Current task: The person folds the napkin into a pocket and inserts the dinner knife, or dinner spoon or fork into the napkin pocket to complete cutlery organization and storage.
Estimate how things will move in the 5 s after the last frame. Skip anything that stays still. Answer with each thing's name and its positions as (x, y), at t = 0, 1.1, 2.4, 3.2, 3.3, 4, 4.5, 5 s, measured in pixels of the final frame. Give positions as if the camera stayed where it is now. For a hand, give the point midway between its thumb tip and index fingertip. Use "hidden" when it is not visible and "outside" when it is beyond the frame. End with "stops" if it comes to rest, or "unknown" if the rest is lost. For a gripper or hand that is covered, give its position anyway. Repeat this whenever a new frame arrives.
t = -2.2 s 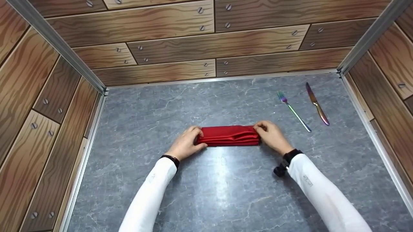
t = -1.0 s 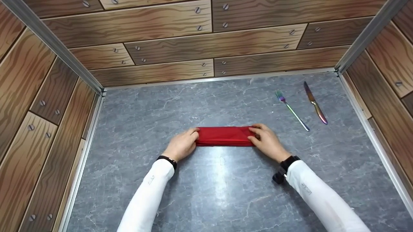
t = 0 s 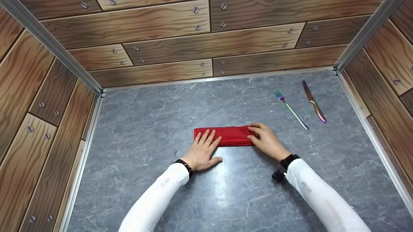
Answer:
right hand: (253, 134) (236, 139) (235, 141) (230, 139) (230, 139) (235, 141) stops

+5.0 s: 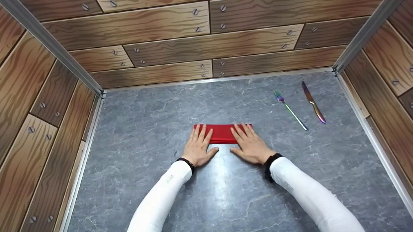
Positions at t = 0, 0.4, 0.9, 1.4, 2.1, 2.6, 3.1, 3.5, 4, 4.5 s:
red cloth napkin: (223, 134) (222, 134) (223, 134) (231, 136) stops
left hand: (221, 141) (221, 140) (219, 141) (216, 146) (217, 140) (216, 136) (214, 141) (216, 139) (214, 138) (212, 139)
right hand: (236, 141) (236, 141) (238, 141) (246, 143) (227, 144) (222, 140) (224, 135) stops

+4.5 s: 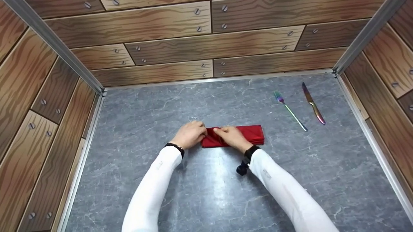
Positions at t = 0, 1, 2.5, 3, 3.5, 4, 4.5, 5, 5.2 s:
left hand: (212, 139) (211, 138) (212, 138) (212, 138) (211, 137) (217, 136) (226, 136) stops
right hand: (224, 137) (218, 143) (215, 147) (214, 148) (216, 142) (228, 137) (243, 144) (244, 144) (246, 141)

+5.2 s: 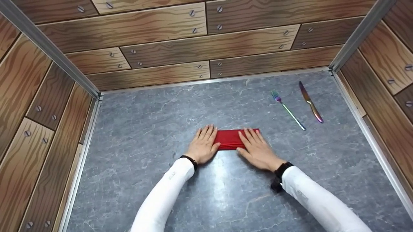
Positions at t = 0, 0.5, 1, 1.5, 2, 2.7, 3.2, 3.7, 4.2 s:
red cloth napkin: (230, 140) (231, 139) (231, 142) (229, 135) (224, 130) (226, 134) stops
left hand: (224, 138) (211, 131) (209, 140) (208, 135) (204, 140) (217, 136) (217, 136) (214, 137) (214, 154)
right hand: (245, 142) (259, 129) (259, 138) (257, 130) (255, 132) (244, 135) unknown

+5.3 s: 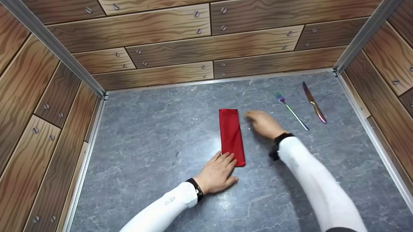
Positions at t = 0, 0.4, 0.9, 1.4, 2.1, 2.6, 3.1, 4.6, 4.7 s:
iridescent fork: (292, 111) (291, 110) (291, 111) (289, 114) (287, 117) (262, 114) (251, 117) (224, 117) (224, 124)
left hand: (242, 170) (256, 162) unknown
right hand: (255, 121) (290, 114) (295, 117) (292, 119) (291, 119) (266, 112) (254, 114) (230, 117) (229, 122)

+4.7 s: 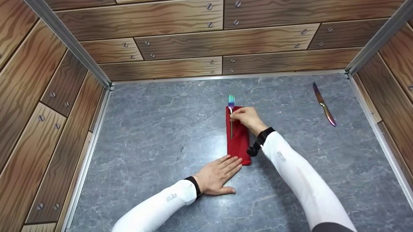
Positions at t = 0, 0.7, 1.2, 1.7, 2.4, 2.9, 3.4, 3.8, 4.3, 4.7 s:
iridescent fork: (231, 121) (231, 134) stops
iridescent dinner knife: (323, 104) (323, 104) (323, 104) (323, 104) (323, 104) (323, 105) (323, 104) (309, 108) (276, 126) (275, 126)
right hand: (236, 120) (237, 135) (237, 136) (238, 136) (265, 125) (317, 114) (323, 118) (311, 123) (285, 140) (281, 133)

